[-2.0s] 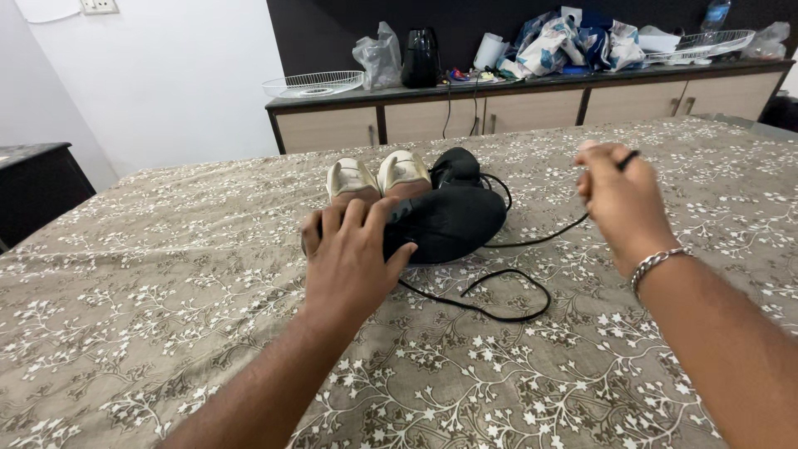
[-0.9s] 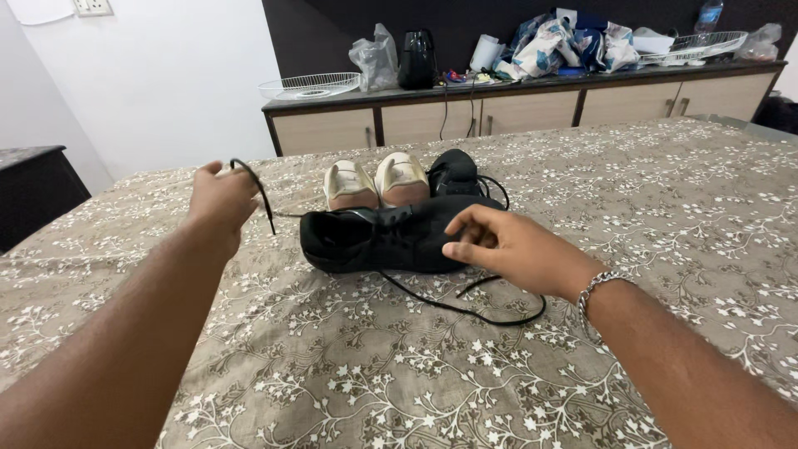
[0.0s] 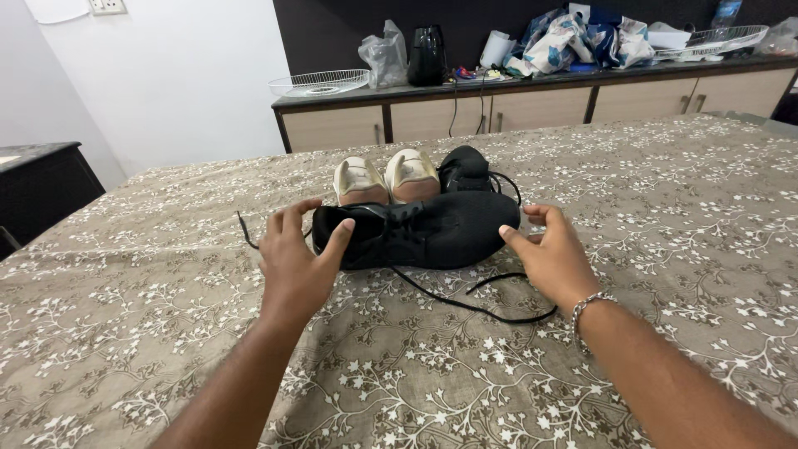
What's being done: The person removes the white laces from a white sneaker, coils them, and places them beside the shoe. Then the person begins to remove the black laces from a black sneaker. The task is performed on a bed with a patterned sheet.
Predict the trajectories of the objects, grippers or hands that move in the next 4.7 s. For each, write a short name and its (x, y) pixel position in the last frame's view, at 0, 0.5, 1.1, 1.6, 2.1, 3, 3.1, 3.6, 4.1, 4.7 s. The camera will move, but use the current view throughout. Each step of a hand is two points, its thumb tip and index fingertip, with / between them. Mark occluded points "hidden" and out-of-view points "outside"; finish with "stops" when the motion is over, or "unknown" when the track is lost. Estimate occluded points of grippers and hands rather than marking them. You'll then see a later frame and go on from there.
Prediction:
black sneaker: (419, 232) (424, 217) (426, 219) (425, 220) (427, 221) (424, 221) (425, 221) (423, 221) (413, 228) (418, 229)
black shoelace: (404, 277) (404, 277) (389, 236) (389, 241) (390, 236) (390, 241) (388, 239) (395, 261) (419, 296) (447, 305)
left hand: (347, 226)/(316, 205) (388, 239)/(376, 230) (377, 233)/(368, 229) (396, 260)/(376, 247) (389, 234)/(376, 231) (383, 243)/(367, 231) (380, 242)/(368, 232) (405, 297)/(393, 271) (485, 395)/(459, 401) (403, 257)/(377, 259)
right hand: (505, 230)/(529, 208) (414, 264)/(412, 227) (406, 290)/(395, 228) (409, 292)/(395, 228) (408, 291)/(396, 229) (405, 291)/(394, 227) (405, 291)/(396, 229) (409, 285)/(398, 229) (423, 242)/(409, 231) (431, 277)/(441, 276)

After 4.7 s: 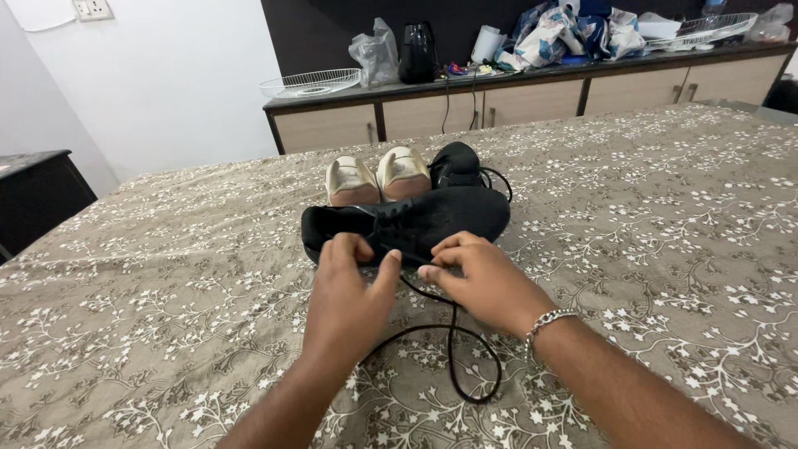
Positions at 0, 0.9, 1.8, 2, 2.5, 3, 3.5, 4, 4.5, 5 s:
black shoelace: (443, 302) (392, 212) (380, 281) (380, 281) (380, 281) (380, 281) (388, 282) (383, 283) (381, 285) (379, 295)
left hand: (396, 255)/(371, 258) (141, 170)/(179, 178) (369, 232)/(366, 228) (374, 237)/(368, 221) (371, 246)/(365, 216) (369, 267)/(356, 236) (369, 268)/(347, 229) (369, 264)/(340, 225) stops
right hand: (425, 274)/(436, 273) (595, 188)/(588, 215) (426, 252)/(436, 248) (438, 253)/(444, 225) (431, 280)/(438, 229) (421, 226)/(433, 221) (379, 234)/(396, 236) (384, 234)/(396, 239) (381, 254)/(395, 246) (384, 260)/(402, 254)

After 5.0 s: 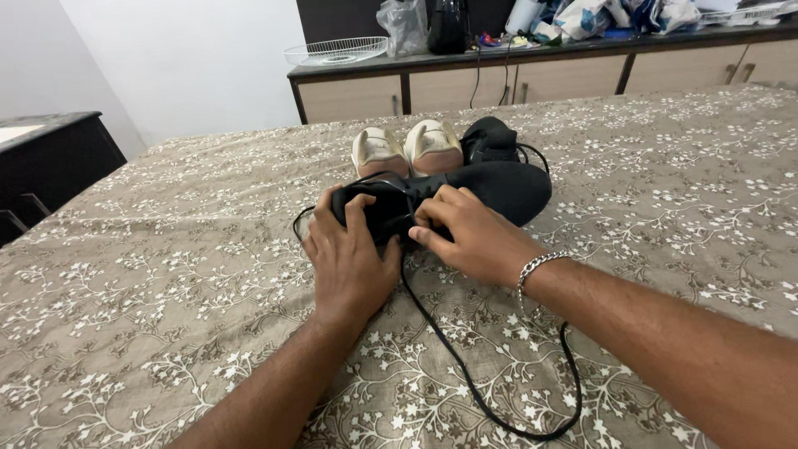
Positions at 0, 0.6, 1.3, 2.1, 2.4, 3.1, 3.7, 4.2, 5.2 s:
right hand: (410, 235)/(427, 230) (403, 242)/(416, 243) (421, 232)/(420, 226) (431, 221)/(429, 216) (409, 268)/(434, 269) (422, 236)/(421, 228) (439, 209)/(431, 219) (404, 263)/(437, 280) (409, 248)/(412, 238)

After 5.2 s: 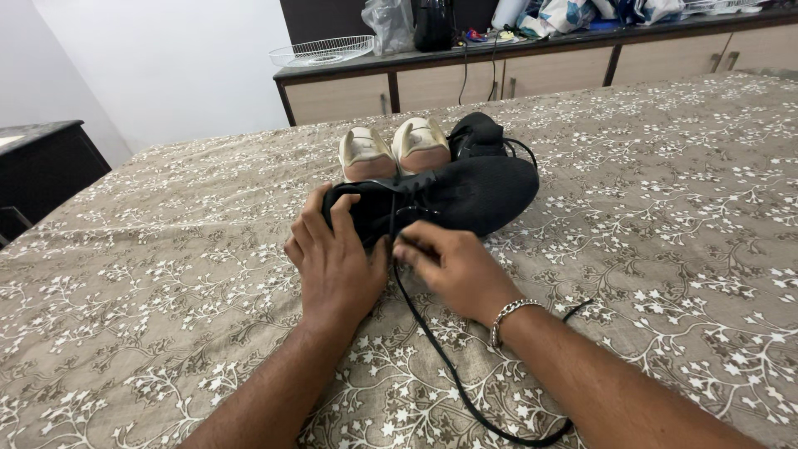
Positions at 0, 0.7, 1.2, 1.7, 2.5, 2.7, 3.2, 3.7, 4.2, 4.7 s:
right hand: (400, 248)/(402, 238) (413, 256)/(409, 268) (436, 213)/(435, 198) (401, 246)/(412, 243) (431, 225)/(451, 170) (441, 217)/(447, 204) (424, 224)/(429, 228) (457, 230)/(432, 269) (438, 225)/(443, 224) (504, 180)/(501, 199)

